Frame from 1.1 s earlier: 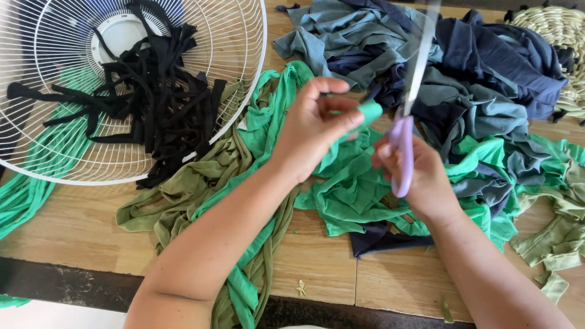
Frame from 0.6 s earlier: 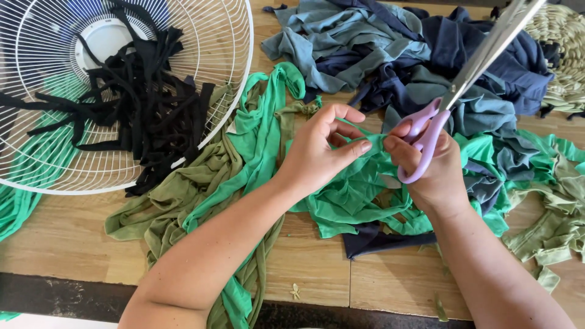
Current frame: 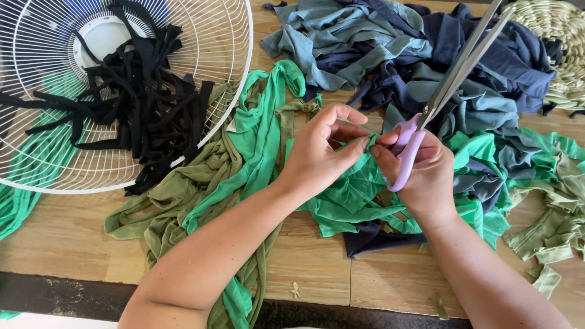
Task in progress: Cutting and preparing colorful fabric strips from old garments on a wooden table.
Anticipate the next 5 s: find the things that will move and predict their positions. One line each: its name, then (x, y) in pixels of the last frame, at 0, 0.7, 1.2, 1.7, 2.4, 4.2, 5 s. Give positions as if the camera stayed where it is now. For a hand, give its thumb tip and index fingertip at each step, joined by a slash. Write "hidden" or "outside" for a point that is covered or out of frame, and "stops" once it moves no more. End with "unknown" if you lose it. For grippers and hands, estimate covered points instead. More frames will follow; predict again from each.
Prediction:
purple-handled scissors: (427, 115) (358, 125) (361, 129) (424, 46) (420, 74) stops
bright green fabric piece: (364, 178) (338, 171) (335, 169) (354, 174) (357, 169) (345, 160) (377, 166)
left hand: (364, 142)/(363, 119) (326, 108)/(308, 86) (328, 111)/(311, 88) (337, 130)/(327, 104) (337, 119)/(329, 119) (232, 71)/(234, 63) (350, 142)/(358, 140)
right hand: (371, 150)/(384, 143) (358, 169)/(379, 150) (365, 167)/(387, 167) (453, 84)/(466, 73) (406, 149)/(413, 134) (571, 144)/(542, 116) (422, 134)/(420, 127)

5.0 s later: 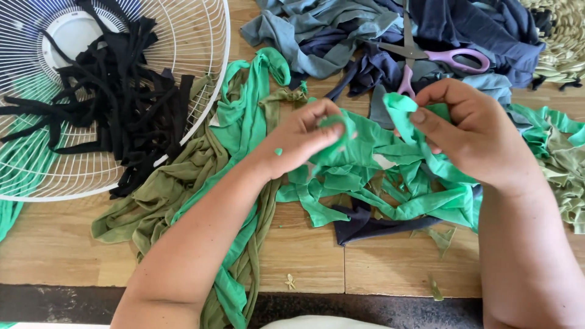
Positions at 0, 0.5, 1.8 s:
bright green fabric piece: (370, 151) (383, 142) (361, 146)
right hand: (415, 115)/(413, 108) (430, 119)/(422, 112) (375, 136)/(367, 140)

